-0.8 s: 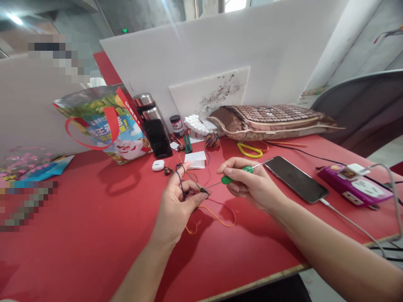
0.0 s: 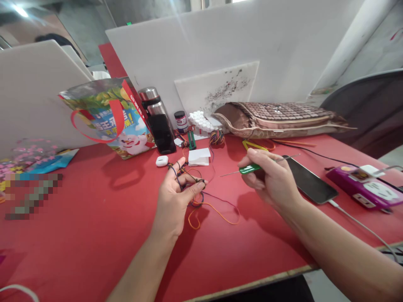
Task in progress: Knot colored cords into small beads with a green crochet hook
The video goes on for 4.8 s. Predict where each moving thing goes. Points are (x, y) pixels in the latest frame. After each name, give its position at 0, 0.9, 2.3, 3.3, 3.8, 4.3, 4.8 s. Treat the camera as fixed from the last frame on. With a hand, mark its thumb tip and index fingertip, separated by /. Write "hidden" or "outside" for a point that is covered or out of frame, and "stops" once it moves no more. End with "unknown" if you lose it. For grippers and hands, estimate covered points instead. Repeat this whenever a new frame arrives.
green crochet hook: (253, 169) (243, 176) stops
right hand: (242, 151)/(238, 168) (231, 163)/(226, 179) stops

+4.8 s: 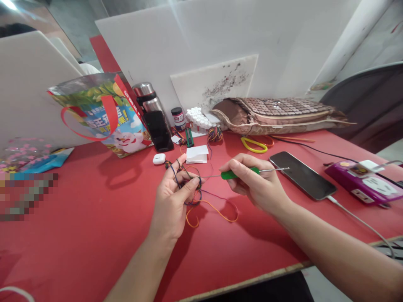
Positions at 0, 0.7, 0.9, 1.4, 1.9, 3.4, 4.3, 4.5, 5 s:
green crochet hook: (240, 173) (223, 178) (231, 173) (231, 170) (239, 167) (229, 170) (223, 171) (223, 171) (232, 160)
bunch of colored knotting cords: (198, 187) (208, 195) (211, 192) (215, 196) (210, 187) (192, 187) (201, 182) (202, 183) (194, 184)
left hand: (202, 177)/(186, 155) (228, 195)/(210, 159) (227, 194)/(211, 161) (226, 193)/(210, 160) (216, 182)/(200, 159) (196, 174)/(182, 161) (207, 180)/(194, 166) (207, 179)/(195, 165) (197, 174)/(185, 163)
right hand: (228, 161)/(223, 175) (206, 183)/(208, 182) (210, 179)/(216, 180) (219, 171)/(216, 174) (228, 171)/(219, 171) (207, 165)/(194, 161) (199, 169)/(204, 178) (201, 168)/(205, 176) (214, 154)/(208, 152)

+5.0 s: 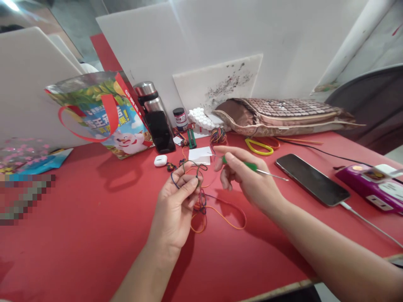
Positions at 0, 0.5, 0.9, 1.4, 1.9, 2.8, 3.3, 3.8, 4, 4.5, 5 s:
green crochet hook: (241, 164) (234, 179) (236, 178) (235, 178) (235, 179) (235, 179) (235, 180) (236, 174) (235, 171) (234, 171) (240, 169)
left hand: (203, 178)/(189, 166) (199, 176)/(187, 165) (199, 177)/(193, 171) (199, 176)/(192, 174) (198, 175)/(192, 173) (197, 174)/(193, 173) (197, 173)/(193, 172) (205, 178)/(197, 172) (207, 179)/(199, 174) (210, 178)/(201, 176) (204, 177)/(198, 169)
right hand: (222, 156)/(214, 155) (217, 171)/(209, 179) (220, 169)/(210, 178) (218, 170)/(210, 179) (217, 171)/(209, 181) (217, 171)/(210, 181) (216, 172)/(209, 181) (218, 165)/(211, 175) (220, 163)/(212, 172) (220, 165)/(213, 173) (222, 161)/(215, 170)

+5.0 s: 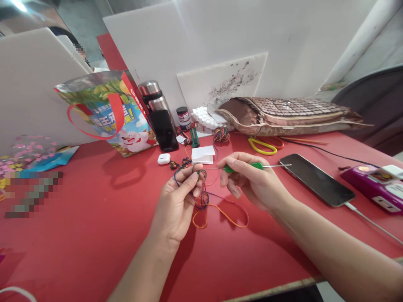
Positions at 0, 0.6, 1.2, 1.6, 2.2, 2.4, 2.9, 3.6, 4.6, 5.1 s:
green crochet hook: (244, 167) (239, 181) (231, 189) (234, 178) (228, 193) (231, 195) (246, 179) (234, 186) (236, 192) (241, 188)
bunch of colored knotting cords: (203, 184) (202, 184) (205, 186) (206, 184) (202, 194) (202, 193) (213, 186) (205, 187) (204, 191) (205, 187)
left hand: (209, 175)/(201, 167) (206, 173)/(197, 169) (214, 177)/(184, 151) (218, 181)/(203, 157) (189, 162)/(185, 147) (194, 164)/(179, 148) (218, 181)/(211, 195) (222, 182)/(194, 149) (210, 174)/(192, 150) (210, 173)/(188, 149)
right hand: (225, 159)/(219, 168) (218, 170)/(214, 180) (212, 181)/(206, 170) (216, 169)/(207, 168) (213, 182)/(201, 182) (215, 183)/(201, 181) (225, 167)/(216, 169) (213, 180)/(206, 173) (217, 182)/(205, 174) (217, 180)/(213, 177)

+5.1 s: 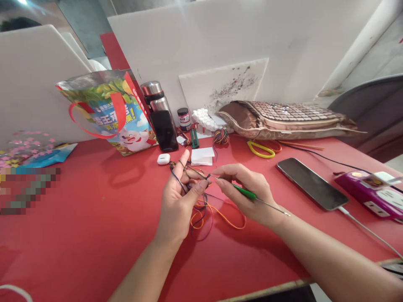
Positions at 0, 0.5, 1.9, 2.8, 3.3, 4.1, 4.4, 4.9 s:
green crochet hook: (240, 190) (237, 193) (229, 193) (243, 181) (247, 178) (240, 189) (242, 188) (239, 184)
bunch of colored knotting cords: (204, 188) (204, 190) (202, 191) (199, 193) (199, 195) (206, 188) stops
left hand: (210, 175)/(188, 150) (212, 180)/(178, 149) (213, 180)/(173, 148) (203, 185)/(176, 148) (205, 192)/(192, 152) (216, 185)/(195, 155) (213, 181)/(195, 154) (211, 179)/(196, 152)
right hand: (216, 182)/(213, 178) (216, 187)/(210, 183) (212, 187)/(206, 186) (225, 181)/(220, 179) (234, 177)/(228, 180) (218, 182)/(208, 182) (221, 179)/(212, 180) (222, 176)/(212, 179)

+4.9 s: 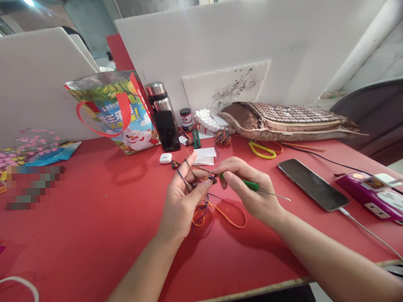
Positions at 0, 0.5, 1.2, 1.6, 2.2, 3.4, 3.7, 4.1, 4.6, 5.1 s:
green crochet hook: (241, 182) (239, 181) (237, 189) (238, 177) (249, 173) (240, 181) (233, 188) (237, 190) stops
bunch of colored knotting cords: (207, 186) (209, 187) (210, 187) (211, 189) (215, 195) (206, 189) (207, 187) (208, 186) stops
left hand: (214, 177)/(199, 151) (215, 180)/(195, 147) (219, 181)/(192, 149) (221, 188)/(202, 155) (223, 196)/(214, 156) (216, 187)/(200, 152) (216, 183)/(200, 152) (213, 181)/(201, 154) (216, 180)/(198, 154) (214, 182)/(197, 155)
right hand: (224, 174)/(214, 176) (228, 171)/(217, 173) (220, 180)/(212, 181) (235, 160)/(220, 179) (234, 157)/(233, 183) (226, 172)/(216, 180) (216, 186)/(207, 182) (214, 182)/(216, 189) stops

